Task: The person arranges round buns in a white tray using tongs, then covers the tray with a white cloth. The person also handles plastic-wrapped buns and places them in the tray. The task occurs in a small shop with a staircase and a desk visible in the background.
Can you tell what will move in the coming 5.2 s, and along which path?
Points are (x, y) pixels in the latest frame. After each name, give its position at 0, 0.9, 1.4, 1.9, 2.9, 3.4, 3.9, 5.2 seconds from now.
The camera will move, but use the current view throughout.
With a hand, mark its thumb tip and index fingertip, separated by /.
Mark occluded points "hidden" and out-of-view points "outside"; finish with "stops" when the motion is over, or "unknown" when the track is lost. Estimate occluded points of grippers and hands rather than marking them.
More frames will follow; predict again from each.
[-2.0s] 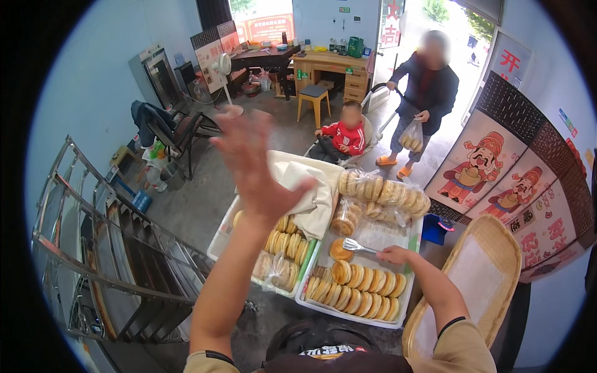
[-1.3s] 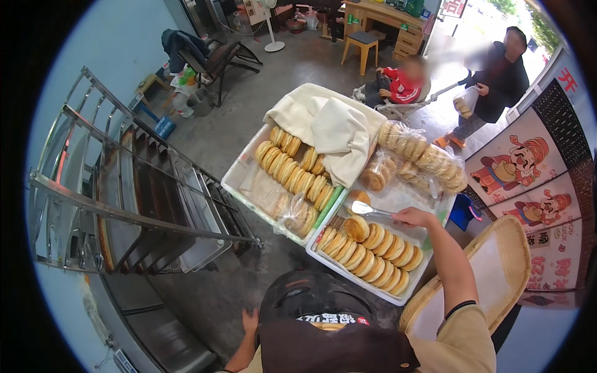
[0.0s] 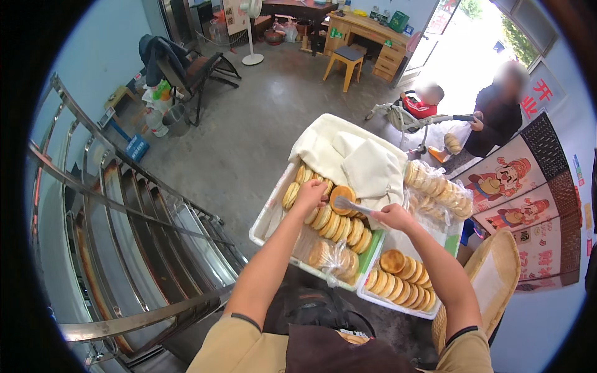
metal tongs: (356, 207) (351, 200) (337, 198) (347, 201) (369, 218) (385, 216) (394, 199) (372, 203)
white cloth: (353, 160) (352, 157) (353, 159) (357, 154) (362, 155) (363, 156) (366, 157) (362, 154)
round golden bun: (342, 200) (340, 191) (334, 187) (337, 187) (335, 191) stops
left hand: (326, 182)/(326, 185) (328, 184)/(336, 176) (325, 183)/(332, 174) (346, 161)/(344, 159) (356, 152)/(352, 151) (357, 150)/(354, 149) (354, 149)/(352, 151) (351, 156)/(349, 156)
right hand: (371, 214)/(382, 219) (356, 204)/(373, 204) (337, 200)/(352, 205) (348, 209)/(361, 216) (371, 231)/(383, 243) (387, 226)/(400, 236) (409, 208)/(419, 220) (396, 199)/(398, 202)

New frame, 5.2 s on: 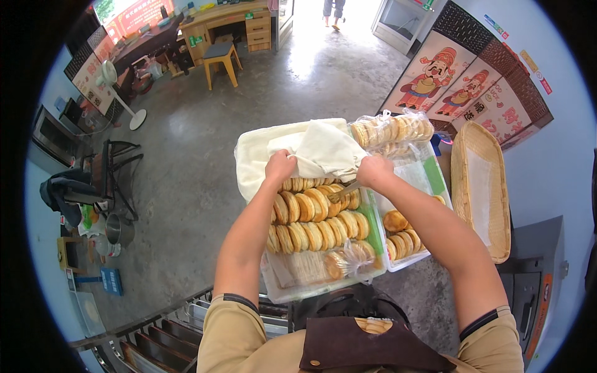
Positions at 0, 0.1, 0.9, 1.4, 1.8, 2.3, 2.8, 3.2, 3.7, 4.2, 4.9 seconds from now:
metal tongs: (345, 190) (343, 192) (351, 194) (347, 196) (354, 201) (351, 211) (354, 214) (345, 215) (337, 211) (340, 212) (334, 216)
white cloth: (304, 152) (304, 151) (309, 153) (306, 155) (308, 155) (309, 160) (310, 159) (310, 160) (310, 158) (317, 151) (311, 153)
left hand: (293, 158)/(289, 158) (293, 158)/(289, 158) (314, 170)/(310, 152) (328, 180)/(334, 154) (337, 173)/(340, 162) (328, 201)/(336, 196) (333, 196)/(339, 192) (329, 196)/(336, 193) (328, 195)/(337, 190) (327, 184)/(339, 169) (320, 176)/(331, 168)
right hand: (364, 173)/(367, 172) (362, 176)/(364, 174) (370, 182)/(371, 184) (368, 183)/(369, 183) (376, 194)/(377, 195) (376, 210)/(373, 209) (378, 212)/(375, 214) (353, 218)/(362, 216) (336, 215)/(349, 217) (343, 213)/(353, 215) (341, 225)/(354, 228)

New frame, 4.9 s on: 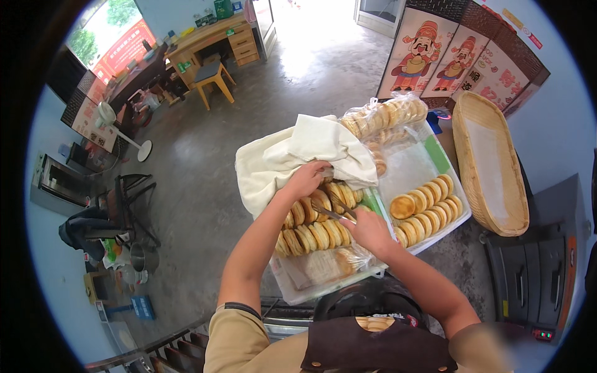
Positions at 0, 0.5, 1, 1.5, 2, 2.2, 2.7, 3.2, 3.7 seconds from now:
metal tongs: (336, 213) (334, 204) (321, 214) (324, 212) (315, 220) (313, 217) (306, 218) (308, 217) (297, 221)
left hand: (317, 176)/(328, 166) (318, 174)/(328, 167) (313, 176)/(318, 171) (301, 180)/(304, 171) (249, 199)/(248, 193) (245, 222)/(246, 219) (264, 236)/(265, 233) stops
right hand: (343, 220)/(358, 221) (350, 195)/(358, 203) (327, 217)/(345, 216) (331, 215)/(344, 213) (326, 228)/(340, 223) (322, 224)/(337, 220) (316, 220)/(331, 219) (317, 219)/(334, 216) (305, 226)/(315, 226)

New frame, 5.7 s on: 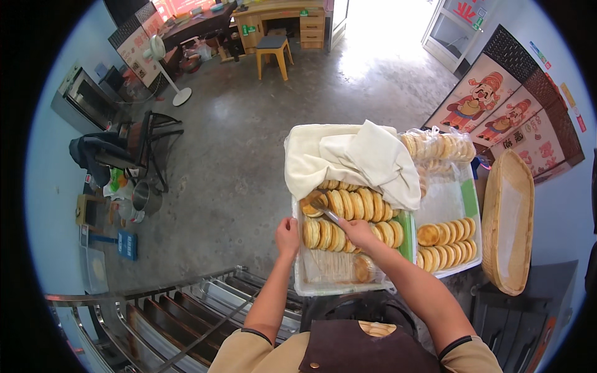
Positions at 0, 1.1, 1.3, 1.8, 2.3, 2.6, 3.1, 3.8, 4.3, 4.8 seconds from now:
metal tongs: (329, 213) (331, 219) (383, 228) (458, 231) (440, 221) (435, 236) (444, 223) (324, 205) (310, 206) hidden
round golden bun: (428, 235) (428, 235) (428, 235) (428, 235) (428, 235) (424, 237) (421, 217) (309, 207) (306, 201) (306, 199)
left hand: (293, 218)/(293, 220) (290, 217)/(290, 219) (287, 218)/(288, 219) (281, 216)/(278, 212) (282, 231)/(274, 223) (286, 238)/(277, 231) (296, 222)/(291, 215) (298, 206)/(297, 205) (301, 207)/(301, 203) (310, 217)/(301, 200)
right hand: (338, 219)/(343, 233) (344, 232)/(355, 224) (395, 249)/(404, 236) (470, 240)/(470, 234) (455, 225)/(454, 219) (450, 233)/(448, 230) (465, 226)/(458, 224) (335, 200)/(346, 197) (321, 203)/(325, 193) (310, 207)/(318, 195)

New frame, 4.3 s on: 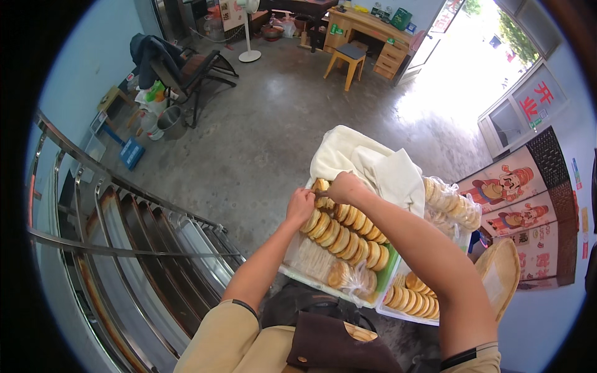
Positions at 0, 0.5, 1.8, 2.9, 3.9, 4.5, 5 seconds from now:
metal tongs: (323, 193) hidden (354, 270) (384, 266) (428, 280) stops
left hand: (312, 192)/(313, 191) (316, 206)/(315, 188) (291, 226)/(289, 217) (309, 237)/(309, 240) (327, 277)/(327, 272) (329, 278)/(329, 273) (316, 278)/(313, 272)
right hand: (333, 195)/(340, 190) (322, 193)/(333, 188) (369, 284)/(372, 271) (397, 283)/(402, 276) (438, 281)/(446, 285) (433, 293)/(434, 296) (434, 294)/(434, 304)

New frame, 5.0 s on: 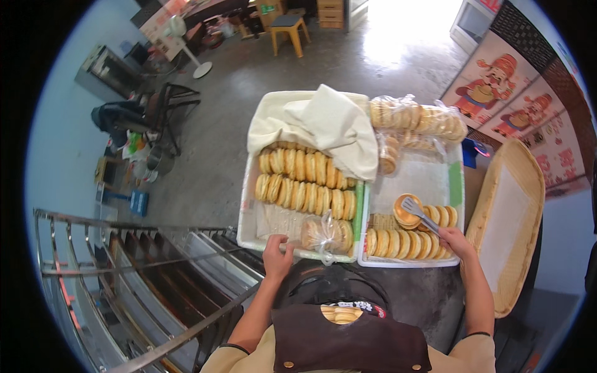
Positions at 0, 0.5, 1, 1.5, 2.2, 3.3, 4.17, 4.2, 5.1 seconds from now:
metal tongs: (424, 217) (359, 213) (380, 209) (419, 240) (433, 256) (344, 228) (449, 219) (449, 218) (432, 230)
stack of round golden buns: (409, 211) (339, 209) (356, 193) (402, 220) (421, 236) (341, 235) stops
clear plastic bag of buns: (326, 235) (326, 235) (328, 232) (349, 207) (417, 156) (419, 161) stops
left hand: (290, 245)/(286, 240) (294, 248)/(287, 242) (339, 239)/(340, 234) (341, 195)/(341, 195) (408, 152)/(413, 151) (334, 227)/(335, 219) (293, 239)/(293, 232) (293, 239)/(293, 232) (299, 240)/(298, 234)
right hand: (438, 228)/(442, 240) (385, 225)/(393, 238) (396, 225)/(381, 231) (432, 259)/(413, 261) (438, 275)/(422, 274) (355, 230)/(375, 219) (456, 232)/(464, 238) (456, 230)/(464, 236) (435, 241)/(443, 239)

